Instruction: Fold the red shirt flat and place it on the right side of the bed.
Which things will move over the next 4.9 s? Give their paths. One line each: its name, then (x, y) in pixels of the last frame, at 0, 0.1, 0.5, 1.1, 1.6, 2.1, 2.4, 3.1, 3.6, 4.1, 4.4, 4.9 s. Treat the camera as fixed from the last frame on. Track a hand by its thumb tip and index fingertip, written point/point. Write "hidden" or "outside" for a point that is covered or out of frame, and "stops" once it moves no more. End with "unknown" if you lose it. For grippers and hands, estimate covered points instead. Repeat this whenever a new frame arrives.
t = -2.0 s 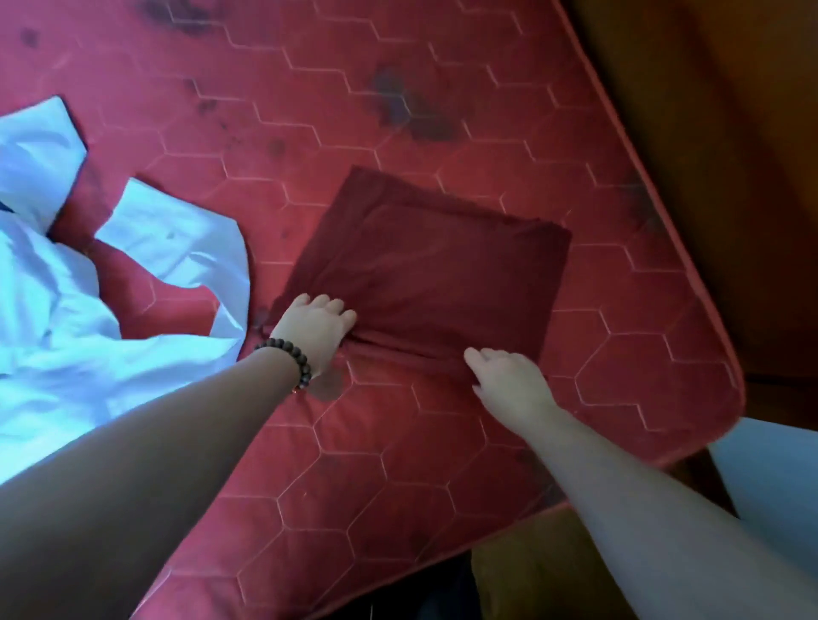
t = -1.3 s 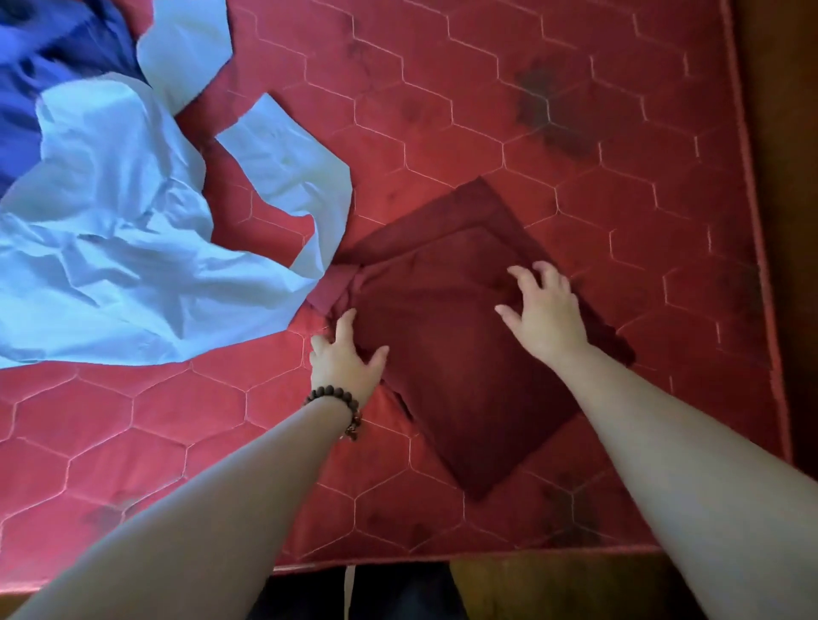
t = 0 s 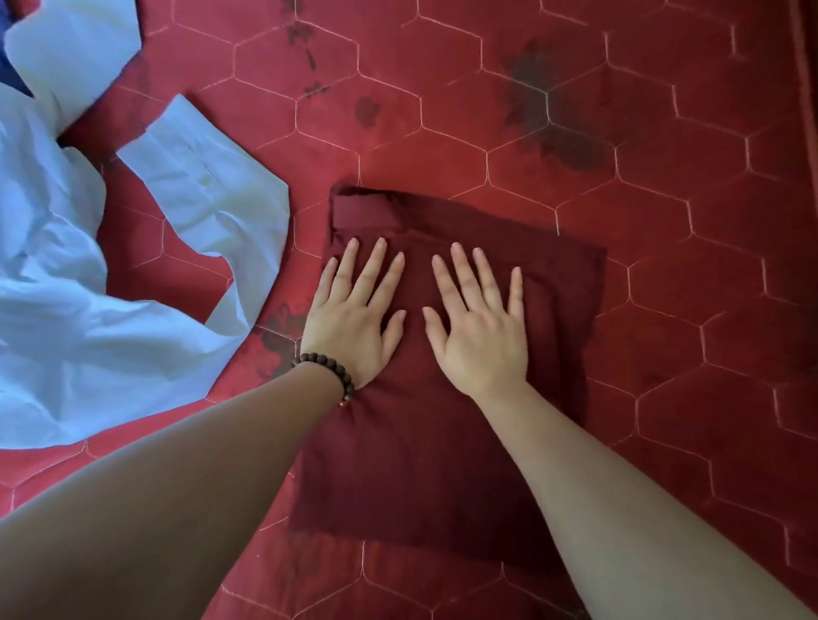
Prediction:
dark red shirt: (441, 377) (445, 379) (440, 384) (441, 392) (440, 393) (440, 344) (440, 355) (450, 351) (441, 346) (437, 360) stops
left hand: (400, 309)/(395, 257) (399, 310)/(396, 256) (387, 350)/(396, 308) (330, 427)/(351, 380) (298, 410)/(358, 383) (317, 318)/(301, 353) (321, 322)/(306, 354) (315, 303)/(304, 339) (311, 356)/(292, 388) (322, 354)/(307, 364) (339, 320)/(312, 294) (388, 326)/(390, 274)
right hand: (431, 309)/(442, 262) (487, 309)/(509, 264) (449, 391)/(455, 335) (487, 466)/(492, 411) (584, 483)/(497, 435) (536, 360)/(550, 408) (555, 364)/(551, 377) (586, 335)/(574, 345) (555, 374)/(572, 376) (554, 372)/(599, 372) (551, 335)/(548, 339) (394, 343)/(394, 296)

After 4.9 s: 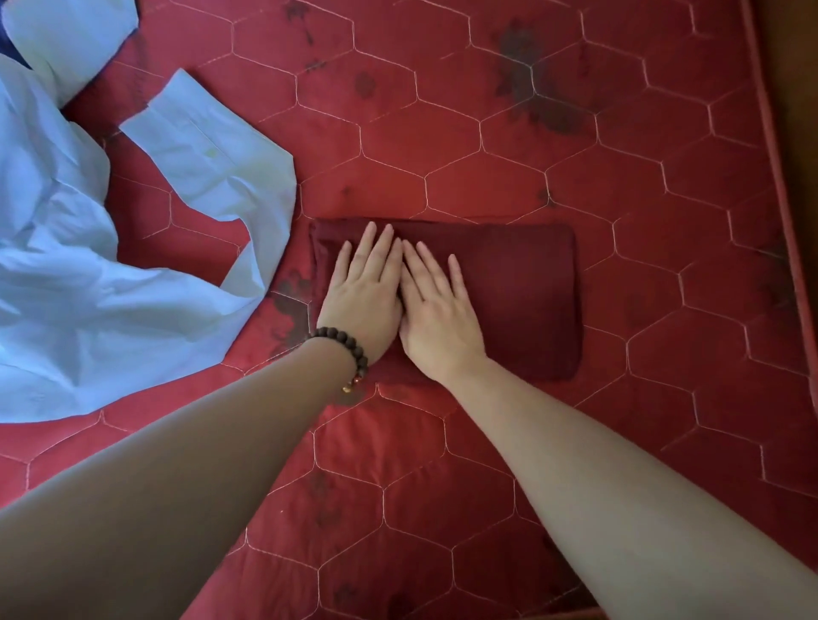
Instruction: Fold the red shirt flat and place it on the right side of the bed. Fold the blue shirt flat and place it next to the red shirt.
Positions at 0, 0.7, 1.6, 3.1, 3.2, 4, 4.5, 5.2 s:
dark red shirt: (450, 302) (441, 304) (647, 411) (593, 398) stops
left hand: (397, 284)/(396, 235) (383, 303)/(364, 255) (603, 399)/(610, 343) outside outside outside outside unknown
right hand: (402, 301)/(400, 257) (519, 301)/(538, 262) (748, 448)/(770, 420) outside outside outside unknown

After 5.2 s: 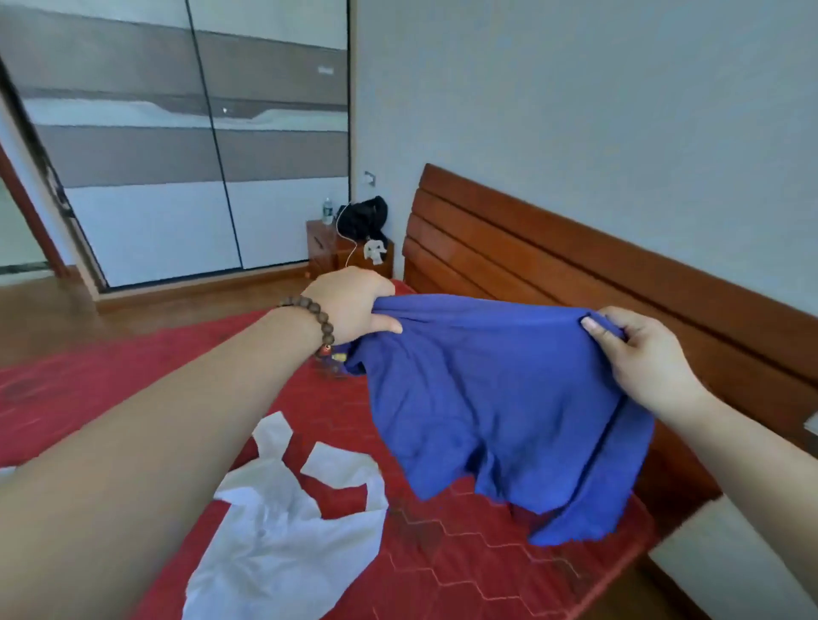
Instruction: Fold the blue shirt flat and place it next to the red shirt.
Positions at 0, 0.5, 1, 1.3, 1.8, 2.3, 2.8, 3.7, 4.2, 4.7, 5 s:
blue short-sleeved shirt: (505, 403) (517, 399) (595, 411) (637, 348) (724, 356) (743, 362) (719, 359) (607, 433) (648, 454) (647, 453) (643, 441)
left hand: (405, 323)/(369, 314) (631, 214)/(614, 223) (669, 121)/(666, 125) (725, 88)/(721, 97) (612, 157)/(664, 143) (776, 157)/(759, 138) (617, 102)/(594, 139) (555, 206)/(565, 214) (661, 202)/(636, 214) outside/(778, 220) (772, 235)/(764, 233)
right hand: (586, 317)/(605, 348) (624, 253)/(629, 231) (676, 203)/(689, 177) (796, 74)/(744, 112) outside outside outside outside outside outside/(807, 212) outside

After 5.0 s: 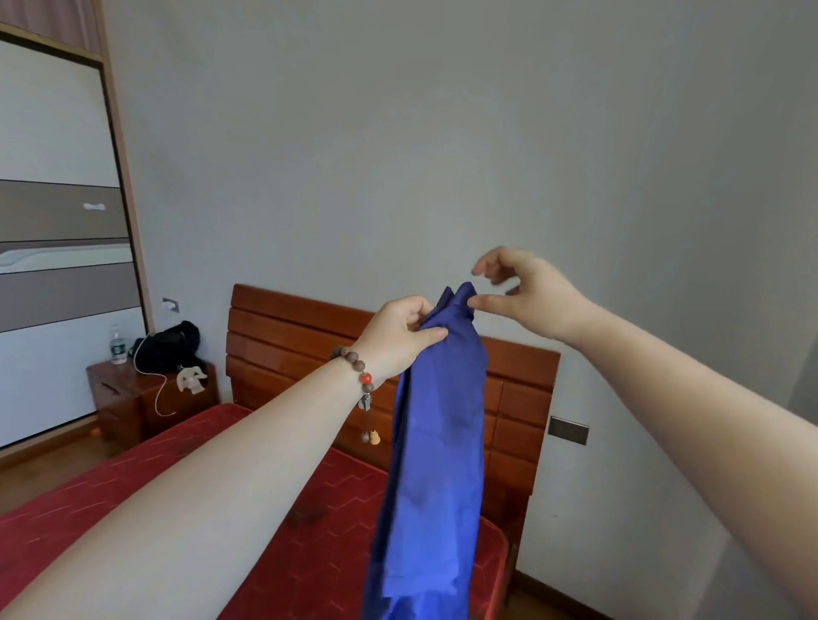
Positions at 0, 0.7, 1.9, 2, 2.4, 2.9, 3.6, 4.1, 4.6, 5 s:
blue short-sleeved shirt: (432, 467) (440, 463) (456, 457) (457, 458) (456, 470) (446, 457) (445, 471) (454, 474) (412, 469) (422, 459)
left hand: (440, 331)/(435, 332) (450, 351)/(425, 362) (393, 365)/(399, 356) (389, 368)/(402, 359) (415, 385)/(430, 390) (403, 360)/(398, 381) (458, 392)/(451, 355) (449, 386)/(432, 404) (366, 365)/(354, 375) (364, 420)/(325, 441)
right hand: (471, 303)/(473, 284) (473, 311)/(482, 300) (501, 295)/(502, 290) (497, 298)/(498, 293) (470, 296)/(477, 289) (488, 307)/(492, 299) (452, 282)/(449, 276) (468, 284)/(468, 279) (482, 318)/(483, 308) (449, 293)/(448, 286)

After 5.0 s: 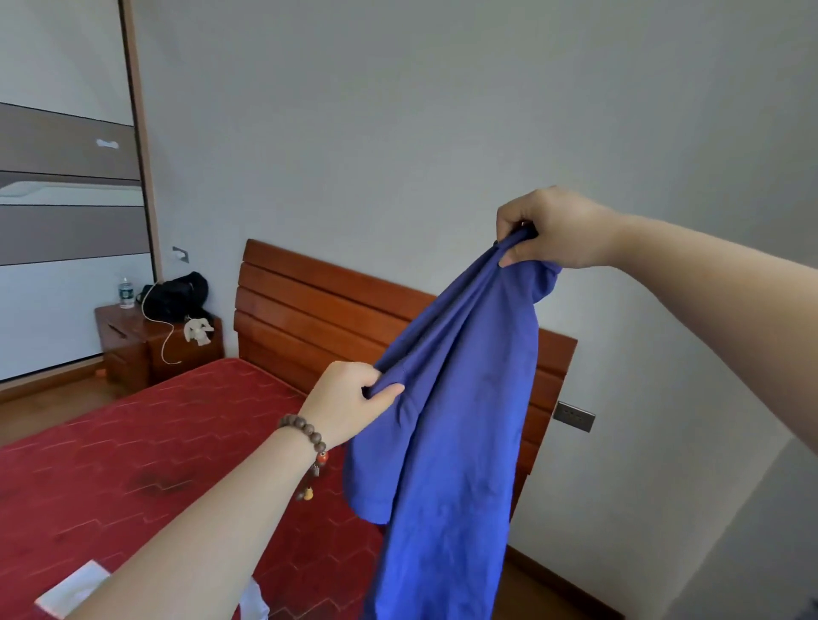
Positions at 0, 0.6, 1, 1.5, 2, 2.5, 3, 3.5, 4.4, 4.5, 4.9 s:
blue short-sleeved shirt: (460, 428) (460, 425) (429, 433) (397, 463) (473, 521) (564, 610) (425, 617) (355, 581) (345, 583) (343, 580) (327, 568)
left hand: (397, 385)/(360, 401) (333, 366)/(281, 379) (316, 325)/(310, 334) (283, 350)/(264, 360) (320, 429)/(310, 450) (344, 559)/(359, 593) (287, 584)/(286, 599) (252, 553)/(249, 562) (282, 531)/(273, 545) (279, 527)/(269, 543) (271, 513)/(255, 510)
right hand: (505, 260)/(505, 252) (564, 275)/(567, 269) (557, 283)/(547, 277) (535, 308)/(534, 306) (596, 351)/(590, 347) (609, 392)/(601, 389) (448, 449)/(449, 450) (361, 456)/(365, 456) (310, 504)/(319, 494) (308, 501)/(318, 490) (296, 488)/(291, 473)

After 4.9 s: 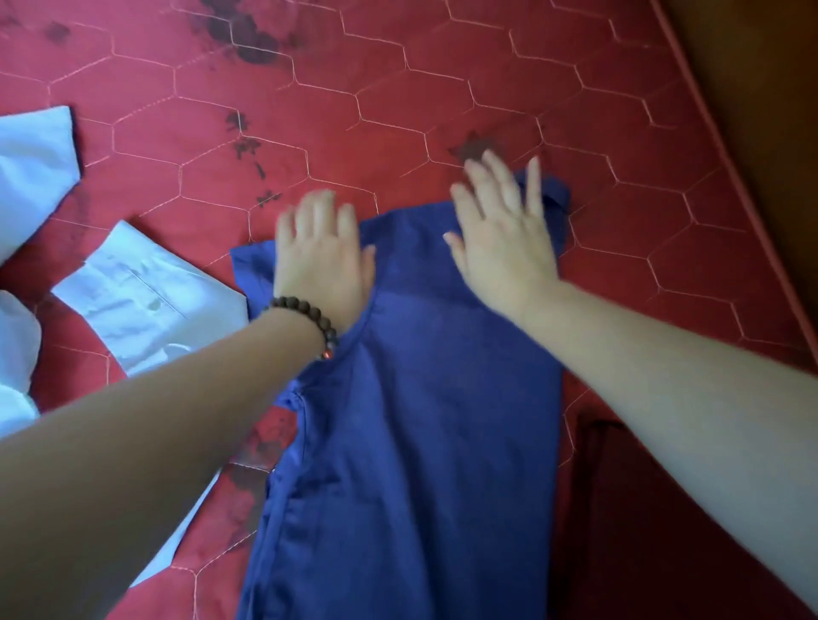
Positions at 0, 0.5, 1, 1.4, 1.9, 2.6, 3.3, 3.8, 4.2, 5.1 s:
blue short-sleeved shirt: (422, 422) (424, 444) (424, 444) (424, 444) (424, 444) (424, 444) (424, 444) (460, 437) (458, 427) (456, 456)
left hand: (363, 250)/(337, 219) (428, 328)/(414, 276) (383, 450)/(374, 388) (374, 586)/(378, 515) outside outside (366, 493)/(341, 421) (366, 498)/(347, 420) (364, 497)/(343, 419) (353, 486)/(328, 428)
right hand: (449, 235)/(462, 186) (505, 267)/(519, 224) (454, 436)/(476, 385) (391, 556)/(408, 496) outside outside (395, 517)/(431, 455) (293, 285)/(267, 228) (295, 290)/(303, 281) (369, 435)/(323, 394)

